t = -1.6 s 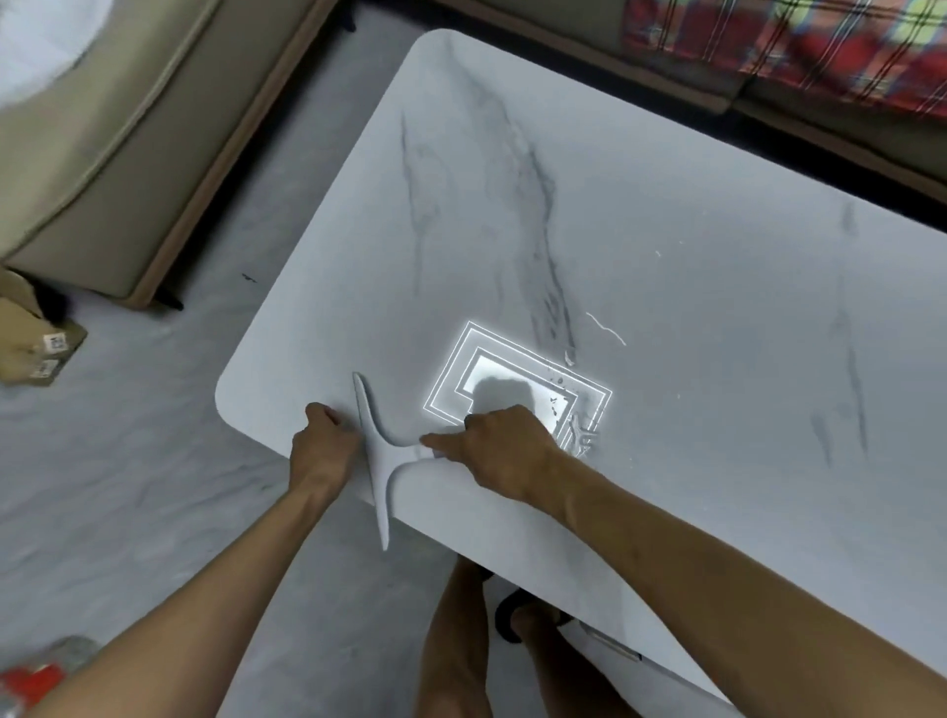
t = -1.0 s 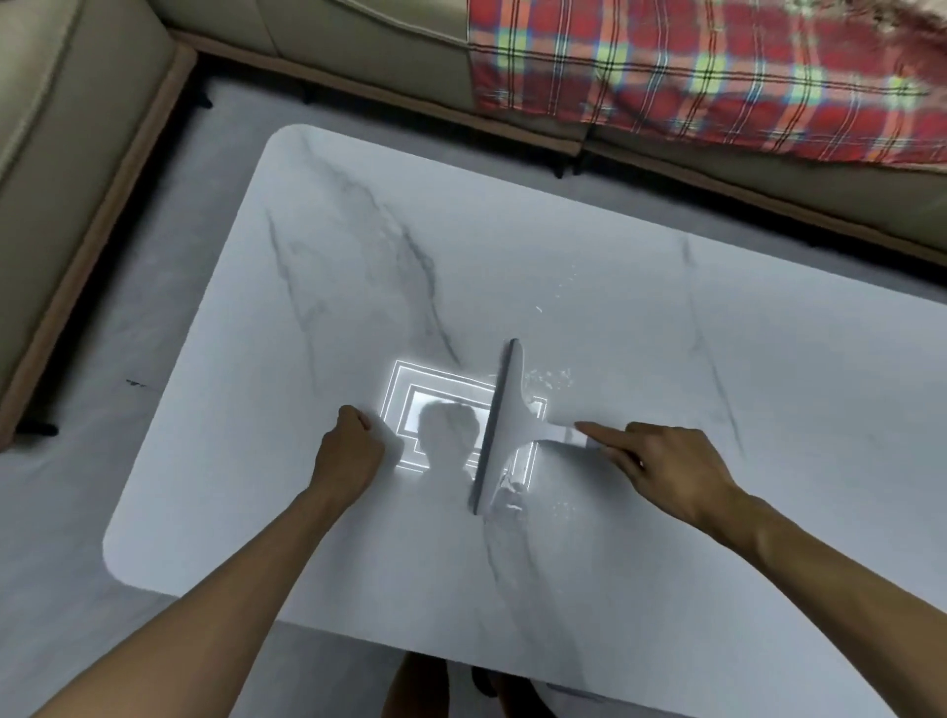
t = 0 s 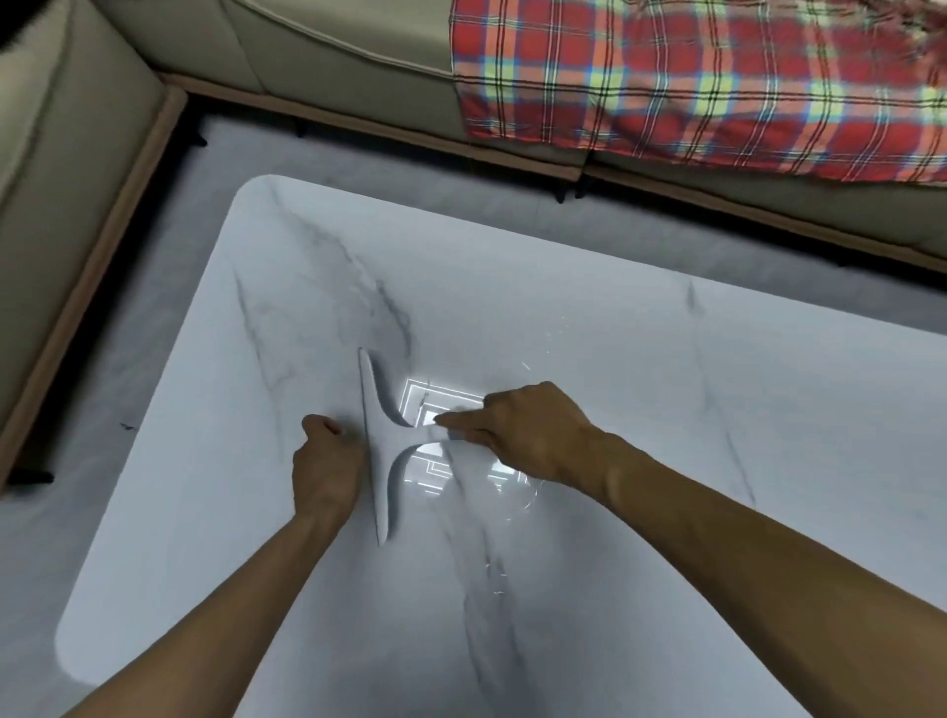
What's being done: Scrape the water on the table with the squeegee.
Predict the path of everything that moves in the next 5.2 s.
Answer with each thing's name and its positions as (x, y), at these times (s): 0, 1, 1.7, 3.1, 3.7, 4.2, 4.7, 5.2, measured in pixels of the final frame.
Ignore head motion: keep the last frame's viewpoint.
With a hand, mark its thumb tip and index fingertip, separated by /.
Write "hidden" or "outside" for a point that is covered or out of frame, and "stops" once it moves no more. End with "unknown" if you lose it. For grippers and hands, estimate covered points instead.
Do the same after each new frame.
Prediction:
white squeegee: (394, 438) (576, 248) (506, 248) (646, 391) (653, 374) (690, 267) (703, 374) (572, 343)
left hand: (339, 441)/(336, 433) (458, 443)/(431, 413) (320, 451)/(325, 443) (489, 453)/(473, 435) (497, 455)/(476, 430) (500, 452)/(479, 429) (456, 469)/(471, 444) (451, 504)/(462, 498)
right hand: (452, 424)/(428, 411) (605, 294)/(597, 272) (512, 287)/(515, 273) (727, 427)/(701, 394) (721, 428)/(694, 391) (717, 310)/(711, 304) (745, 414)/(733, 392) (610, 413)/(597, 367)

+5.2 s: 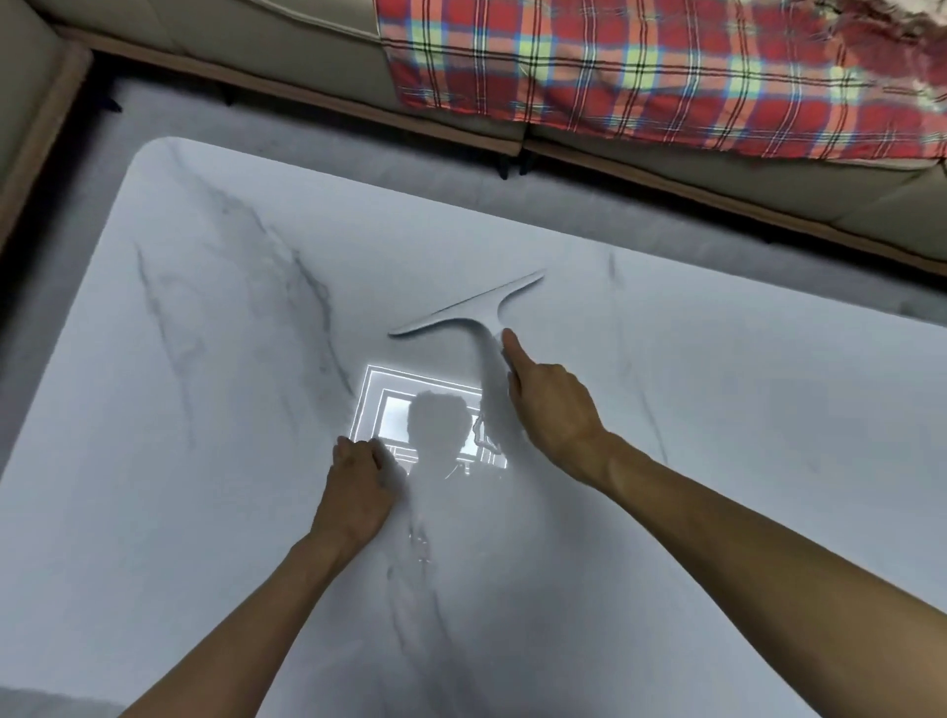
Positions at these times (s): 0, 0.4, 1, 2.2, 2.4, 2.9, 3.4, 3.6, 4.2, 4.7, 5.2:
white squeegee: (484, 309) (551, 410) (588, 426) (387, 502) (295, 560) (477, 573) (253, 668) (374, 616) outside (521, 692) outside
left hand: (368, 476)/(379, 469) (397, 495)/(390, 477) (427, 489)/(399, 485) (287, 646)/(288, 624) (265, 661)/(264, 637) (280, 674)/(283, 661) (214, 702)/(222, 685) (274, 709)/(286, 682) outside/(256, 696) outside outside
right hand: (521, 378)/(510, 333) (617, 442)/(589, 400) (643, 481)/(618, 435) (445, 547)/(412, 502) (372, 576)/(338, 542) (563, 617)/(528, 571) (338, 649)/(302, 626) (471, 640)/(441, 593) outside/(360, 710) (615, 713)/(582, 676) outside

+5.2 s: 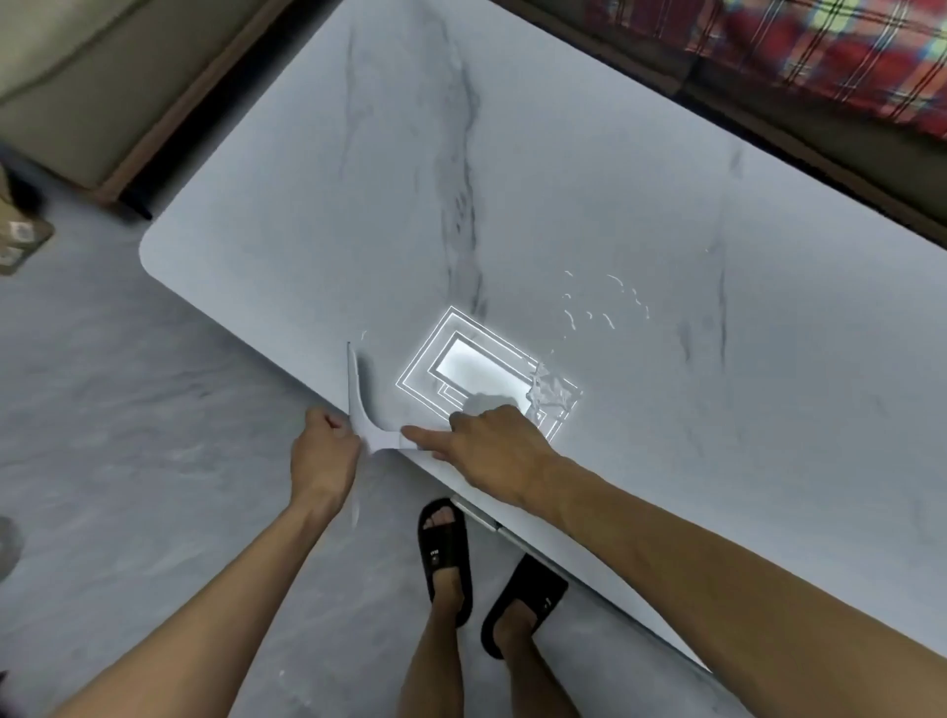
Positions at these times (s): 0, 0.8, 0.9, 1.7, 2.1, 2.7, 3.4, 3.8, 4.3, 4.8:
white squeegee: (373, 437) (499, 380) (548, 404) (607, 458) (482, 455) (617, 460) (509, 376) (695, 369) (530, 313) (734, 298)
left hand: (334, 436)/(333, 430) (378, 429)/(382, 413) (390, 433)/(395, 418) (397, 432)/(396, 415) (444, 434)/(443, 428) (440, 415)/(439, 411) (434, 391)/(433, 379) (515, 366)/(519, 362) (463, 332)/(459, 327) (538, 329)/(534, 324)
right hand: (438, 442)/(401, 420) (578, 410)/(557, 384) (623, 435)/(600, 404) (700, 508)/(671, 470) (572, 502)/(533, 461) (708, 501)/(676, 472) (595, 392)/(561, 371) (772, 402)/(742, 375) (608, 324)/(572, 306) (810, 329)/(783, 307)

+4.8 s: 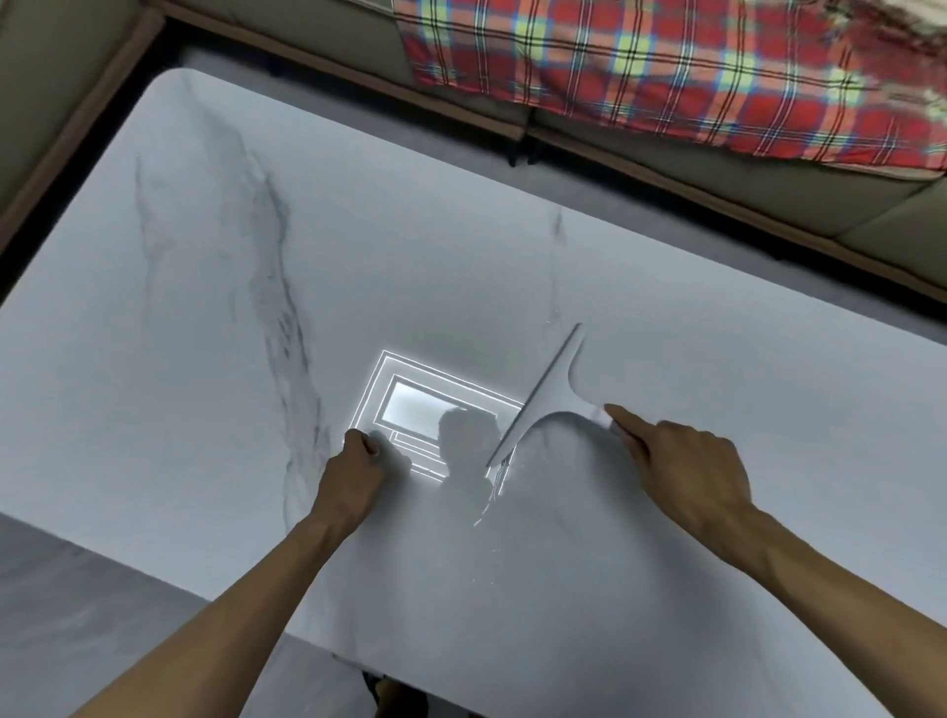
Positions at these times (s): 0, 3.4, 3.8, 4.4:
white squeegee: (556, 395) (690, 310) (752, 265) (682, 323)
right hand: (627, 423)/(605, 396) (719, 373)/(713, 338) (768, 306)/(760, 303) (705, 354)/(704, 320)

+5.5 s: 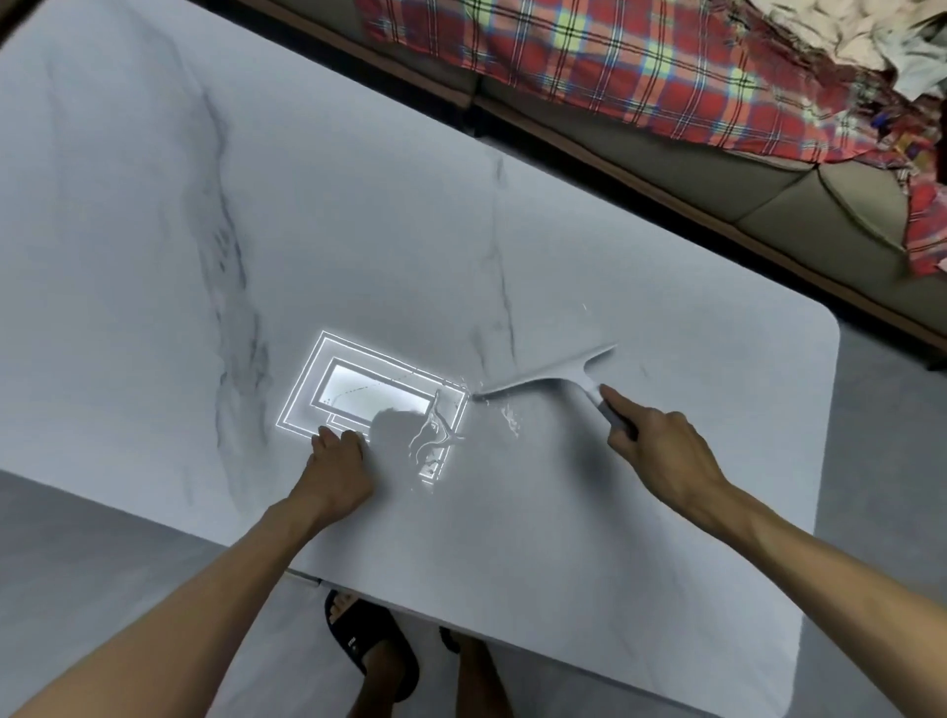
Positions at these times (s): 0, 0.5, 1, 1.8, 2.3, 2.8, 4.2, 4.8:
white squeegee: (571, 370) (565, 316) (435, 385) (362, 395) (560, 434) (326, 521) (423, 467) (345, 573)
left hand: (348, 469)/(350, 453) (359, 472)/(347, 458) (296, 452)/(289, 466) (299, 476)/(282, 486) (345, 493)/(328, 484) (271, 505)/(268, 504) (291, 532)/(296, 522) (291, 552)/(298, 531)
right hand: (615, 424)/(598, 386) (597, 358)/(591, 333) (504, 414)/(483, 377) (433, 408)/(415, 386) (618, 465)/(604, 433) (425, 554)/(388, 518) (502, 501)/(484, 470) (430, 586)/(405, 559)

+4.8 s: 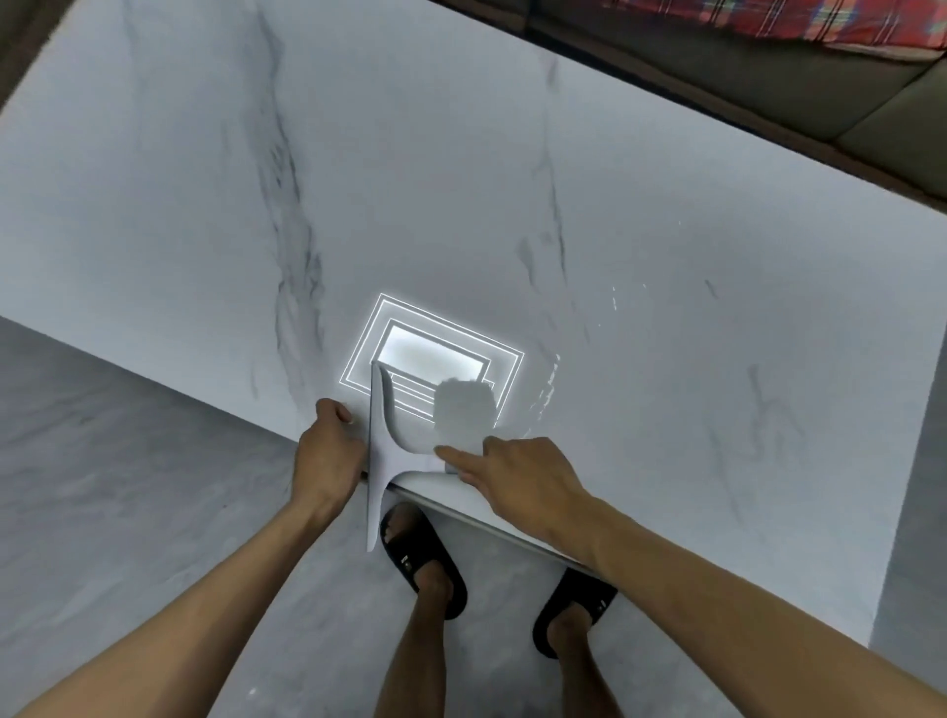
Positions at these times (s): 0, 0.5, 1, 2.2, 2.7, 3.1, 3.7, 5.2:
white squeegee: (391, 459) (599, 481) (505, 511) (494, 432) (702, 357) (465, 449) (567, 330) (759, 181)
left hand: (341, 438)/(347, 421) (459, 524)/(461, 504) (463, 533)/(462, 516) (436, 480)/(430, 471) (521, 384)/(523, 403) (377, 409)/(394, 441) (473, 380)/(470, 392) (614, 325)/(582, 312)
right hand: (471, 478)/(448, 452) (701, 490)/(667, 468) (578, 507)/(551, 492) (567, 424)/(535, 409) (790, 371)/(755, 342) (551, 452)/(516, 435) (662, 335)/(633, 315) (806, 220)/(793, 198)

